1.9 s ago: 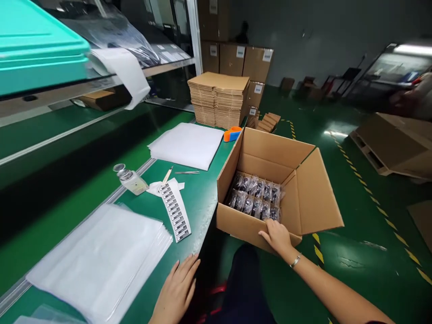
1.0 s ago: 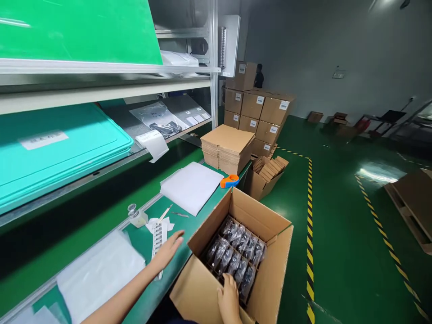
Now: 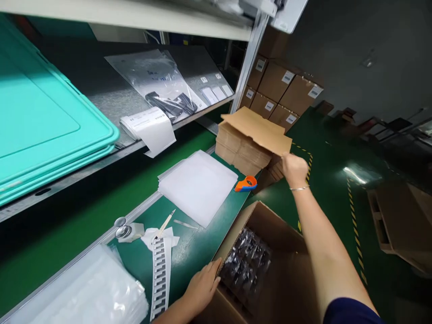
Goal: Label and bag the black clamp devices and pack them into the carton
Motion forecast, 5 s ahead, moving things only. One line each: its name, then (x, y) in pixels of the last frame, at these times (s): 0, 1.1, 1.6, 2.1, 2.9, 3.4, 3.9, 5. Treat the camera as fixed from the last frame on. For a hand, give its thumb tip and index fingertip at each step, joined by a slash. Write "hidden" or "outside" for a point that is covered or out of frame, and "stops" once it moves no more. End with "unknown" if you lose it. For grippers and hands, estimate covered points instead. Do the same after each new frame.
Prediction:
open cardboard carton: (260, 268) (262, 274) (260, 272) (260, 262) (255, 258) (252, 260) (250, 261) (259, 258)
flat cardboard divider sheet: (258, 131) (209, 186) (209, 178) (214, 185) stops
bagged black clamp device: (253, 291) (253, 291) (253, 291) (250, 291) (260, 280) (267, 289) (276, 301) (251, 295)
left hand: (216, 280)/(220, 259) (224, 224)/(228, 225) (214, 196)/(216, 203) (225, 261)/(221, 251) (224, 255)/(222, 248) (224, 255)/(222, 247) (224, 256)/(222, 248) (221, 254)/(219, 251)
right hand: (284, 158)/(283, 158) (299, 306)/(306, 282) (297, 303)/(295, 283) (247, 276)/(250, 273) (270, 278)/(274, 280) unknown

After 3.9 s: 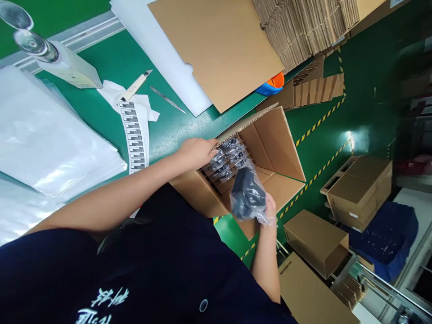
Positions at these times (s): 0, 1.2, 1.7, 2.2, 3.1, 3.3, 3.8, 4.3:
open cardboard carton: (242, 164) (252, 165) (247, 160) (244, 159) (243, 159) (239, 155) (235, 156) (240, 157)
bagged black clamp device: (248, 195) (227, 186) (231, 180) stops
left hand: (215, 149)/(214, 143) (213, 146)/(210, 144) (200, 124)/(196, 127) stops
right hand: (260, 192)/(256, 193) (227, 173)/(229, 173) (203, 180)/(202, 173) unknown

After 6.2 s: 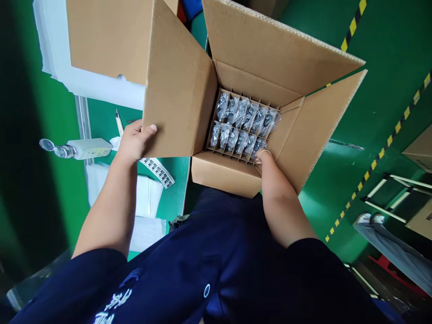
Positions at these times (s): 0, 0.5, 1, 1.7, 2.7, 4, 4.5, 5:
open cardboard carton: (246, 112) (245, 114) (247, 113) (248, 111) (234, 103) (231, 117) stops
left hand: (158, 127)/(157, 129) (159, 128)/(156, 130) (161, 130)/(160, 129) (159, 124)/(160, 129) (157, 122)/(166, 126) (152, 121)/(158, 123) (154, 122)/(157, 124) (153, 123)/(157, 129)

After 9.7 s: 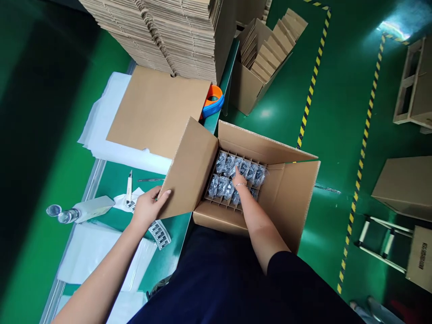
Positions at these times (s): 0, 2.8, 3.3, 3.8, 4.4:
open cardboard carton: (240, 178) (246, 186) stops
flat cardboard divider sheet: (158, 112) (221, 199) (288, 243) (240, 196) (242, 191)
left hand: (169, 192)/(168, 195) (154, 201)/(166, 187) (223, 223)/(228, 209) (228, 215)/(230, 202) (227, 212)/(231, 196)

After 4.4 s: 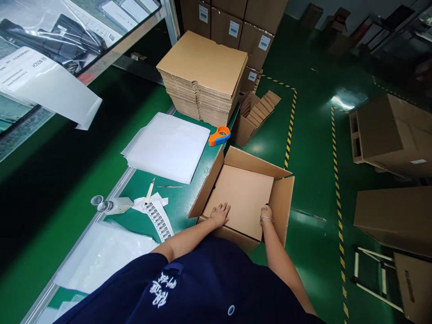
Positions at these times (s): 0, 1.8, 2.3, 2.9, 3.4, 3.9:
flat cardboard divider sheet: (240, 200) (234, 196) (206, 205) stops
white foam sheet: (167, 148) (167, 148) (167, 148) (166, 144) (157, 144) (157, 145)
left hand: (227, 220)/(231, 207) (230, 203)/(226, 196) (204, 203)/(208, 208) (159, 184)/(163, 182) (162, 166)/(167, 167) (161, 167)/(165, 168)
right hand: (259, 201)/(261, 203) (234, 219)/(240, 205) (181, 168)/(180, 167) (172, 168)/(175, 167) (172, 160)/(172, 163) (172, 158)/(172, 161)

